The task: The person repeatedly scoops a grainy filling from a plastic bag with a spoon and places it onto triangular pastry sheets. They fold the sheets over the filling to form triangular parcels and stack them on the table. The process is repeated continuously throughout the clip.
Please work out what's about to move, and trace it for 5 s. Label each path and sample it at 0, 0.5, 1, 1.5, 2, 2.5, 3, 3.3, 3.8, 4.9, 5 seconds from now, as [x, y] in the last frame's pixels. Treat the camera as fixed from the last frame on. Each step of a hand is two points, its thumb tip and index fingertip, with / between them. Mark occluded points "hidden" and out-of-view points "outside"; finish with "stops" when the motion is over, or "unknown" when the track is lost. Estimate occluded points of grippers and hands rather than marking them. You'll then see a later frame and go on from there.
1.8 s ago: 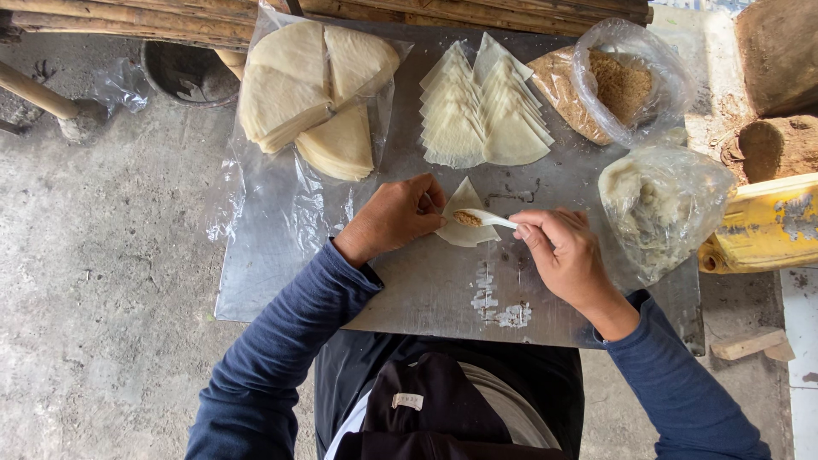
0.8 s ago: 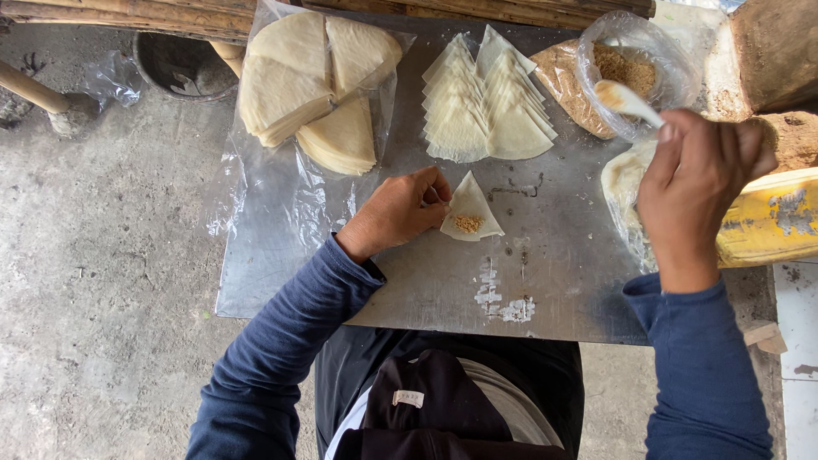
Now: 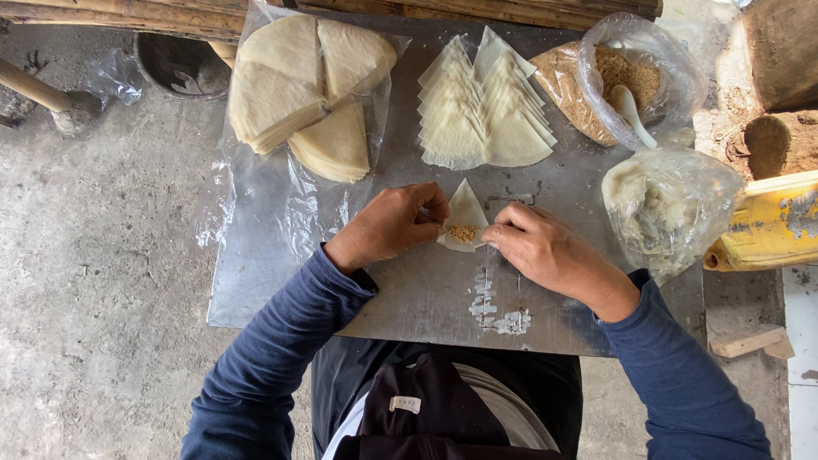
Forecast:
triangular pastry sheet: [463, 220] [463, 217] [464, 215] [465, 216] [466, 214] [466, 207] [463, 205] stops
left hand: [441, 230]/[441, 215] [449, 228]/[447, 207] [450, 225]/[451, 210] [451, 229]/[455, 221] [461, 236]/[464, 223] [453, 238]/[460, 225] [457, 217]/[457, 208] [455, 214]/[451, 204] [454, 216]/[450, 211] [457, 207]/[448, 199] [457, 202]/[448, 196]
right hand: [491, 249]/[484, 237] [494, 234]/[478, 224] [475, 238]/[474, 226] [478, 237]/[477, 229] [472, 255]/[467, 239] [470, 258]/[470, 231] [470, 221]/[473, 211] [468, 233]/[468, 222] [466, 233]/[468, 214] [469, 217]/[470, 208] [470, 211]/[470, 202]

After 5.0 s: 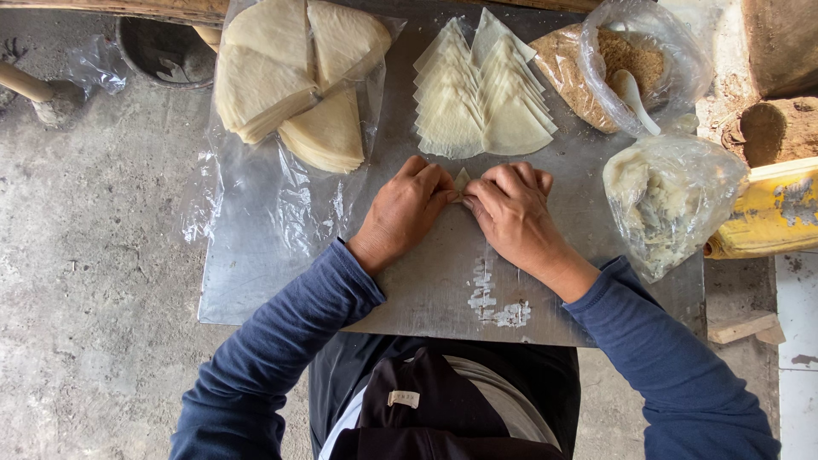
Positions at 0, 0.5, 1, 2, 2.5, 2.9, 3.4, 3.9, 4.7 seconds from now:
triangular pastry sheet: [461, 190] [461, 189] [460, 189] [468, 189] [500, 395] hidden hidden hidden hidden
triangular pastry sheet: [516, 129] [516, 129] [516, 129] [516, 129] [516, 129] [516, 129] [516, 129] [511, 117] [569, 103]
left hand: [454, 194]/[444, 188] [450, 192]/[443, 182] [452, 195]/[444, 185] [431, 164]/[425, 154] [428, 166]/[417, 152] [434, 175]/[428, 160] [437, 180]/[436, 167] stops
right hand: [467, 204]/[468, 194] [467, 199]/[469, 190] [466, 201]/[470, 191] [465, 198]/[469, 183] [503, 401]/[499, 387] [479, 301]/[474, 292] [534, 347]/[531, 326] [494, 151]/[496, 143] [615, 78]/[609, 82]

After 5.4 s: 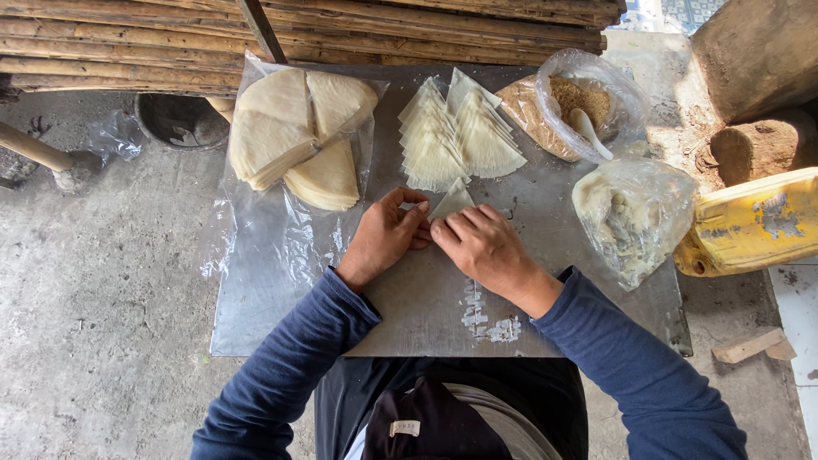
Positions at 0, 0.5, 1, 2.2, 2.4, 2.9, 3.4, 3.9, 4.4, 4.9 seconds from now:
white plastic spoon: [588, 133] [588, 133] [585, 131] [612, 117] [595, 123] [605, 116] [561, 135] [458, 221] [461, 222] [617, 120]
triangular pastry sheet: [452, 204] [452, 220] [454, 221] [453, 222] stops
left hand: [423, 205]/[425, 204] [436, 232]/[425, 210] [426, 232]/[419, 219] [426, 232]/[419, 220] [426, 233]/[420, 219] [426, 234]/[419, 220] [423, 233]/[417, 220] [423, 234]/[417, 220] [423, 234]/[417, 222] [427, 225]/[422, 216]
right hand: [445, 235]/[443, 226] [464, 221]/[467, 216] [583, 145]/[595, 137] [640, 128]/[638, 129] [623, 133]/[623, 135] [637, 128]/[635, 130] [598, 151]/[592, 148] [496, 235]/[488, 222] [499, 239]/[489, 228] [655, 150]/[648, 140]

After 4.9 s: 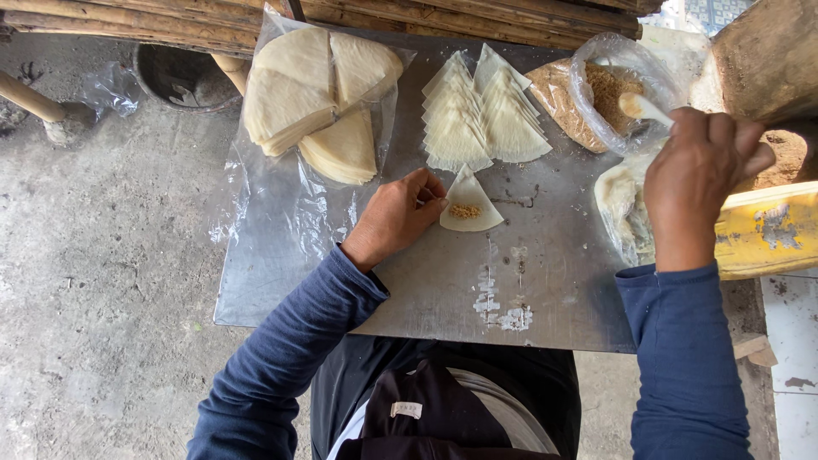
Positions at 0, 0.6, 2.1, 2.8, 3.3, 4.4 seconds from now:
white plastic spoon: [645, 109] [621, 116] stops
left hand: [444, 203]/[438, 194] [444, 213]/[439, 201] [452, 240]/[454, 215] [457, 222]/[456, 210] [453, 209]/[447, 200] [456, 207]/[448, 199]
right hand: [679, 143]/[674, 132] [498, 227]/[489, 215] [471, 229]/[467, 216] [482, 217]/[476, 210] [471, 223]/[473, 214] [466, 218]/[467, 208]

